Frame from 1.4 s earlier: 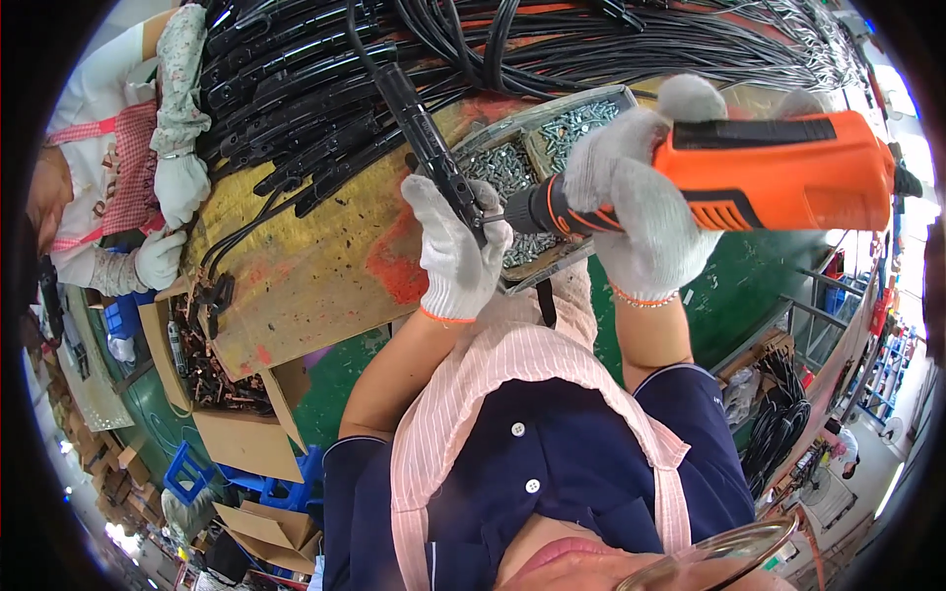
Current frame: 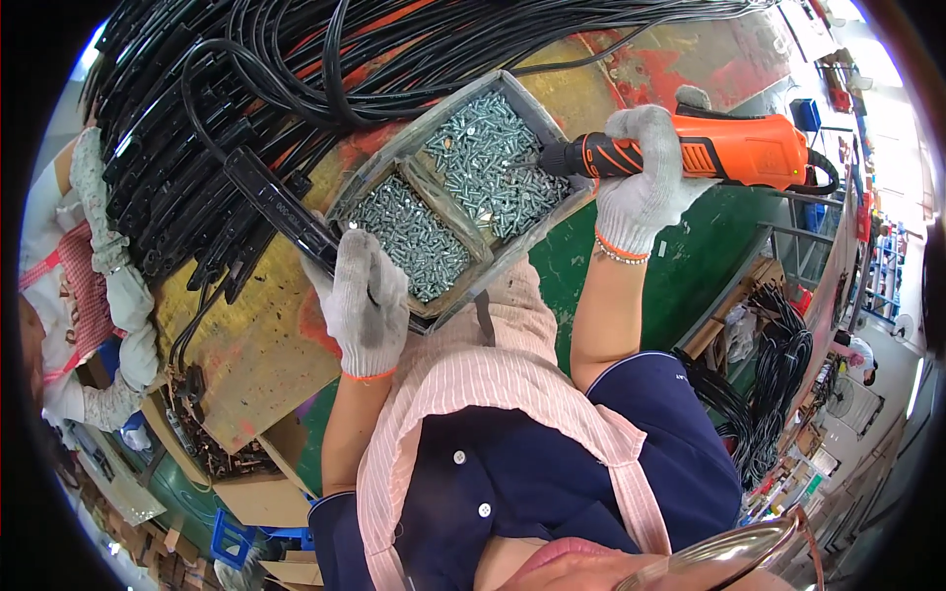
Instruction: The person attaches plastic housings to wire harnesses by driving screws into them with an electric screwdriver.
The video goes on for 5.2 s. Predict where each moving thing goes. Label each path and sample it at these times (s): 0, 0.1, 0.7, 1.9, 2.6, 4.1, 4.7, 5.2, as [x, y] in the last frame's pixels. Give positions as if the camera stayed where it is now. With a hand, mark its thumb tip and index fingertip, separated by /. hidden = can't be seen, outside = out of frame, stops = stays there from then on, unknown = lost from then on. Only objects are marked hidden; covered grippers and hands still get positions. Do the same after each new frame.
orange electric screwdriver: [695, 154] [704, 153] [700, 152] [694, 141] [522, 118] [542, 134] [483, 155] [421, 123]
black plastic housing with cable: [287, 211] [286, 213] [302, 205] [298, 206] [306, 198] [302, 199] [329, 183] [333, 183]
left hand: [356, 238]/[333, 217] [363, 239]/[334, 218] [382, 238]/[344, 213] [379, 236]/[349, 219] [374, 239]/[358, 215] [319, 242]/[335, 211] [394, 231]/[344, 207] [396, 234]/[346, 208]
right hand: [652, 115]/[695, 97] [680, 116]/[714, 95] [700, 116]/[727, 106] [738, 112]/[737, 101] [512, 86]/[538, 29] [512, 94]/[558, 21] [318, 181]/[334, 44] [313, 162]/[327, 32]

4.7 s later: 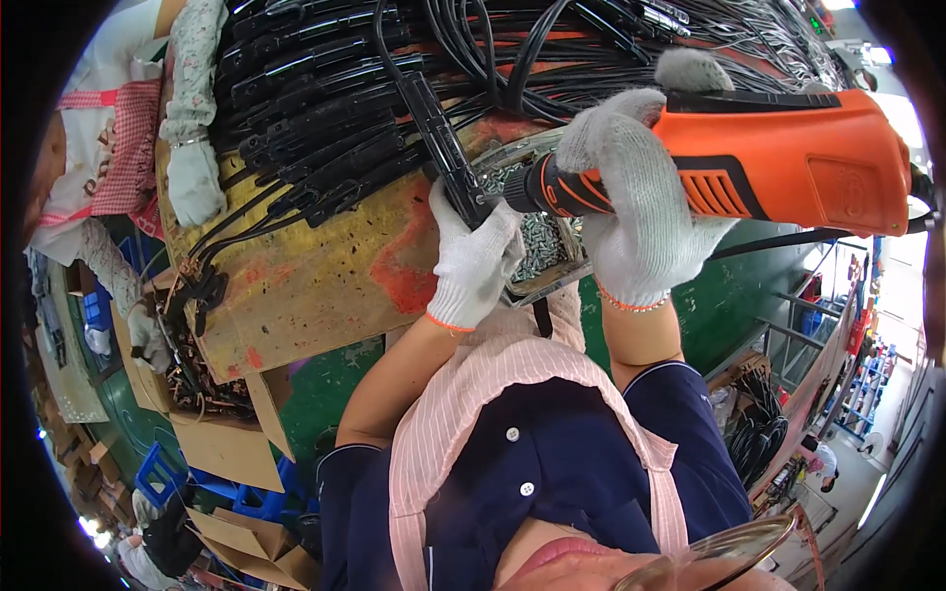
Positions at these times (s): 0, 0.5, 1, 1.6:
orange electric screwdriver: [717, 167] [697, 136] [789, 281] [677, 158]
black plastic housing with cable: [445, 149] [448, 151] [369, 120] [628, 22]
left hand: [510, 209]/[459, 174] [510, 212]/[460, 175] [525, 184]/[447, 133] [662, 124]/[659, 54]
right hand: [596, 127]/[649, 60] [595, 114]/[642, 48] [813, 277]/[842, 277] [664, 157]/[721, 135]

